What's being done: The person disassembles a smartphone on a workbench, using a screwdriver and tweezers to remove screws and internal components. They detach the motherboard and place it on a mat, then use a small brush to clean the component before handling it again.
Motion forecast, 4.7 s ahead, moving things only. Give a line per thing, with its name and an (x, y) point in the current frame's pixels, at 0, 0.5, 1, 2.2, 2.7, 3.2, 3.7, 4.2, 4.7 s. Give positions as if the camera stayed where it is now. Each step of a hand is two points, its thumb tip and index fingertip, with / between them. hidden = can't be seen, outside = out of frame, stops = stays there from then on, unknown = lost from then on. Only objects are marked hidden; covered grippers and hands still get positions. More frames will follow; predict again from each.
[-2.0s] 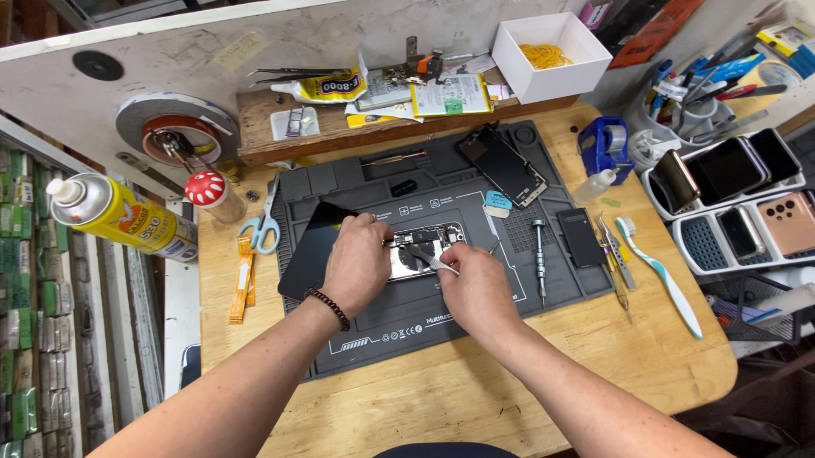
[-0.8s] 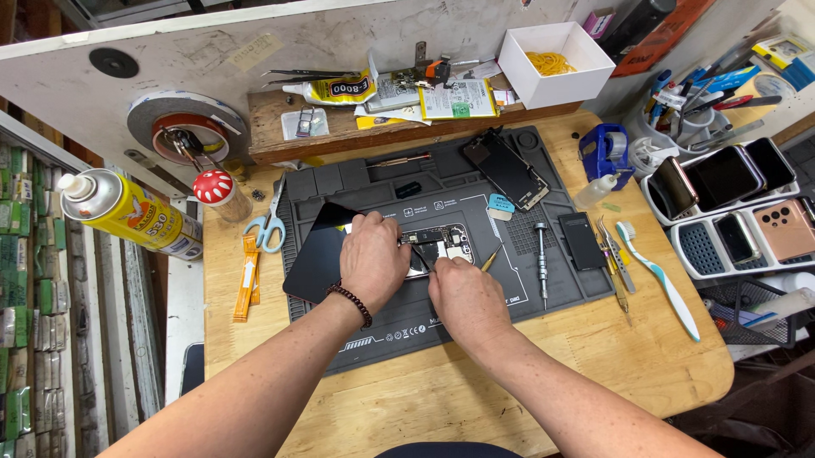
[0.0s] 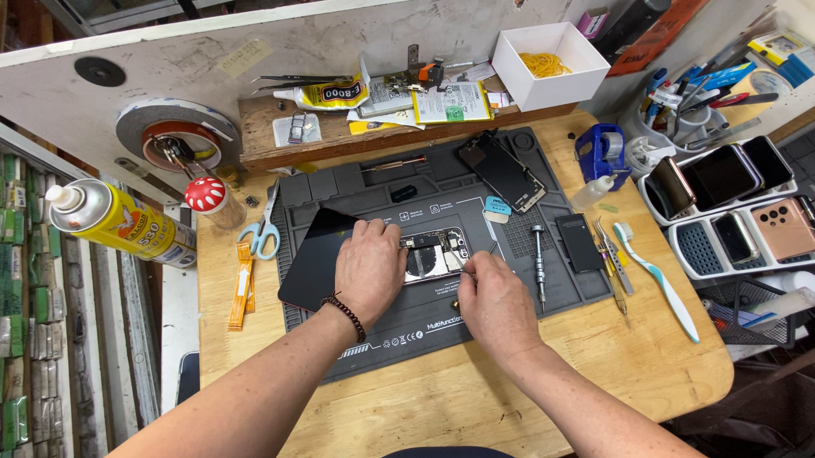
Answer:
flat metal pry tool: (448, 272) (453, 263) (476, 271) (467, 268) (467, 265) (467, 262) (543, 221) (557, 213) (563, 248)
left hand: (404, 250)/(394, 245) (405, 253)/(396, 247) (402, 252)/(392, 246) (389, 259)/(394, 246) (389, 257)/(394, 247) (396, 251)/(394, 247) (401, 254)/(392, 249) (399, 256)/(391, 252) (417, 261)/(409, 259)
right hand: (466, 275)/(472, 272) (457, 280)/(462, 278) (472, 277)/(478, 278) (459, 278)/(460, 281) (465, 276)/(466, 282) (468, 269)/(465, 276) (549, 246)/(556, 249) (552, 243)/(567, 235) (523, 275)/(549, 280)

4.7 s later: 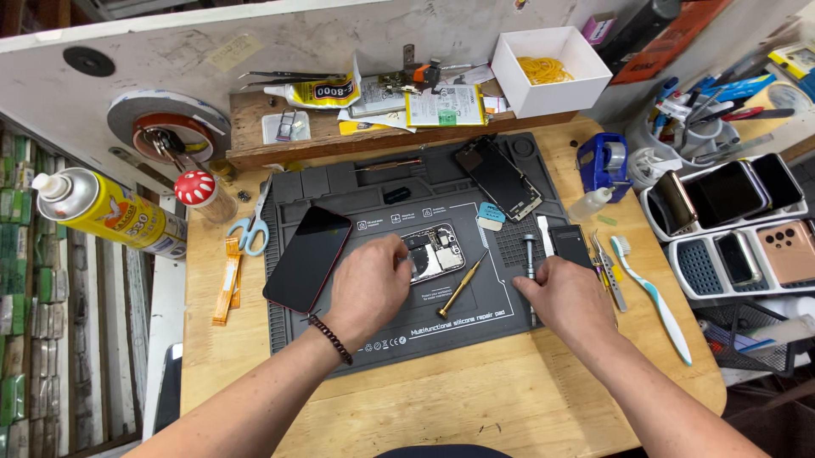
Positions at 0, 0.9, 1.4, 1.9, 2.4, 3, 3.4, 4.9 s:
gold screwdriver: (463, 284) (521, 229) (466, 210) (467, 209) (465, 210) (459, 213) (443, 224) (449, 224)
left hand: (407, 263)/(400, 261) (429, 250)/(415, 251) (393, 259)/(393, 250) stops
right hand: (516, 283)/(542, 289) (507, 227)/(521, 214) (472, 201)/(473, 187) (473, 198)/(473, 186) (472, 200)/(470, 188) (468, 216)/(447, 197) (460, 225)/(432, 199) (460, 220)/(428, 200)

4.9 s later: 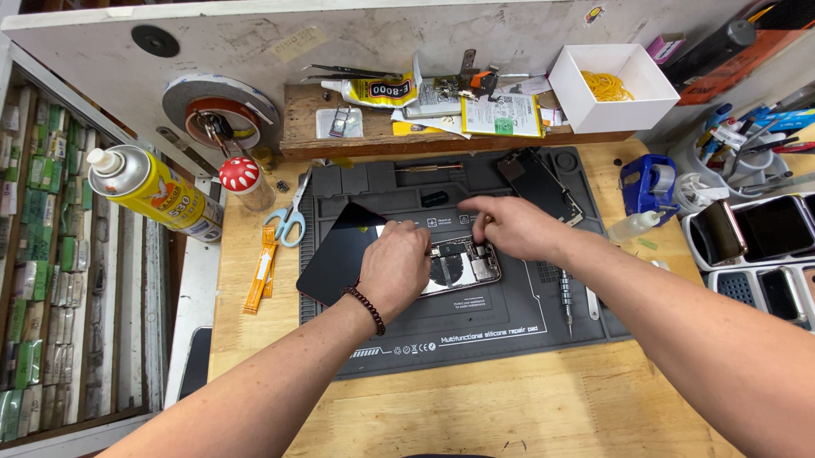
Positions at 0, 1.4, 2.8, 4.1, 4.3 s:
gold screwdriver: (479, 232) hidden (575, 282) stops
metal tweezers: (648, 290) (648, 290) (625, 270) (508, 243) (504, 239)
right hand: (491, 229)/(459, 206) (488, 274)/(483, 239) (617, 282)/(631, 284) (505, 250)/(496, 238) (502, 249)/(494, 236)

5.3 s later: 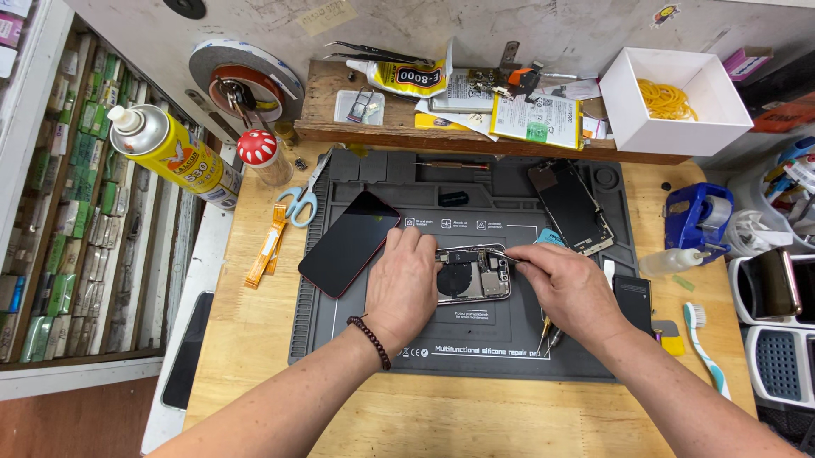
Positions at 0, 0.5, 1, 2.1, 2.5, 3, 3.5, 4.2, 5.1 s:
gold screwdriver: (545, 331) (545, 331) (545, 331) (557, 285) (517, 279) hidden hidden hidden hidden
silver screwdriver: (555, 337) (555, 337) (555, 337) (555, 337) (555, 337) (537, 365) (577, 312) (566, 383) (566, 383)
metal tweezers: (507, 257) (504, 261) (621, 271) hidden hidden hidden hidden hidden (630, 386)
left hand: (438, 267)/(430, 259) (432, 266)/(429, 261) (435, 263)/(426, 249) (442, 261)/(435, 244) (444, 261)/(438, 245) (448, 262)/(441, 248) (442, 260)/(435, 243) stops
right hand: (518, 266)/(511, 254) (520, 273)/(508, 260) (611, 279)/(618, 263) (558, 269)/(562, 273) (544, 225)/(559, 207) (564, 361)/(553, 323) (577, 322)/(594, 324) (573, 245)/(569, 255) (548, 233)/(591, 190)

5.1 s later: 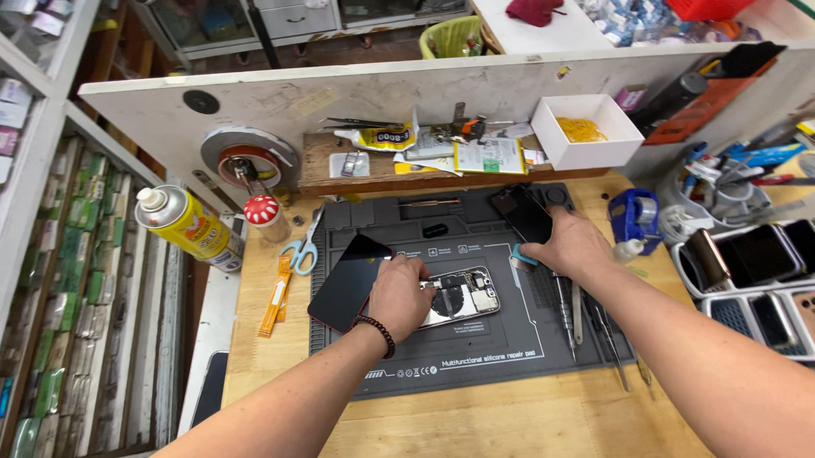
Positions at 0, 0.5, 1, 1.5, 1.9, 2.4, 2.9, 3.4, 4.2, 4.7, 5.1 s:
gold screwdriver: hidden hidden hidden (550, 246) (509, 252) (503, 255) (503, 256) (498, 257) (488, 258) (495, 259) (539, 242)
right hand: (523, 252)/(550, 210) (544, 238)/(536, 194) (539, 225)/(538, 236) (549, 238)/(554, 224) (516, 243)/(509, 229) (505, 246)/(501, 232) (504, 246)/(499, 233) (476, 233)/(476, 222) (484, 243)/(484, 233) (501, 252)/(506, 245) (535, 242)/(538, 227)

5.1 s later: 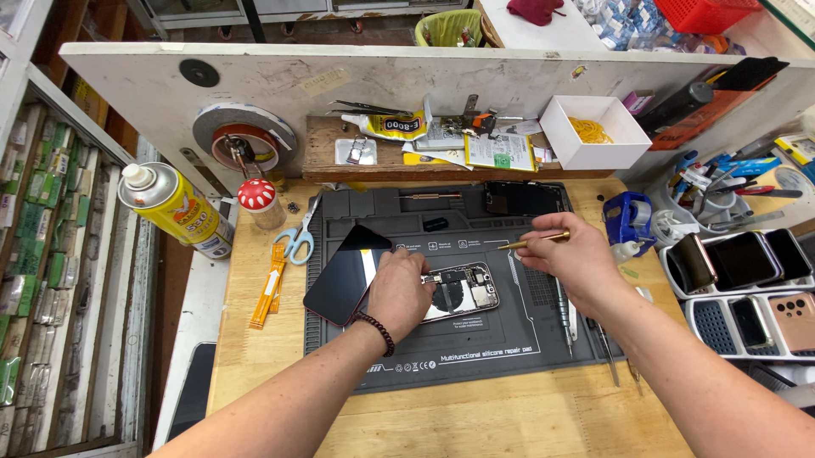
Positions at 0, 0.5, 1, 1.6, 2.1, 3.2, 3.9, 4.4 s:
gold screwdriver: (534, 240) (535, 255) (510, 259) (508, 257) (507, 256) (508, 261) (521, 250) (538, 255)
left hand: (433, 286)/(425, 274) (451, 258)/(455, 253) (423, 298)/(417, 278) (423, 286)/(421, 279) (425, 287)/(423, 278) (423, 288)/(420, 280) (444, 276)/(432, 262) (470, 251)/(469, 250)
right hand: (531, 240)/(533, 225) (540, 247)/(539, 243) (510, 260)/(505, 241) (507, 256)/(504, 239) (510, 252)/(510, 237) (508, 258)/(507, 242) (521, 245)/(525, 233) (537, 250)/(544, 239)

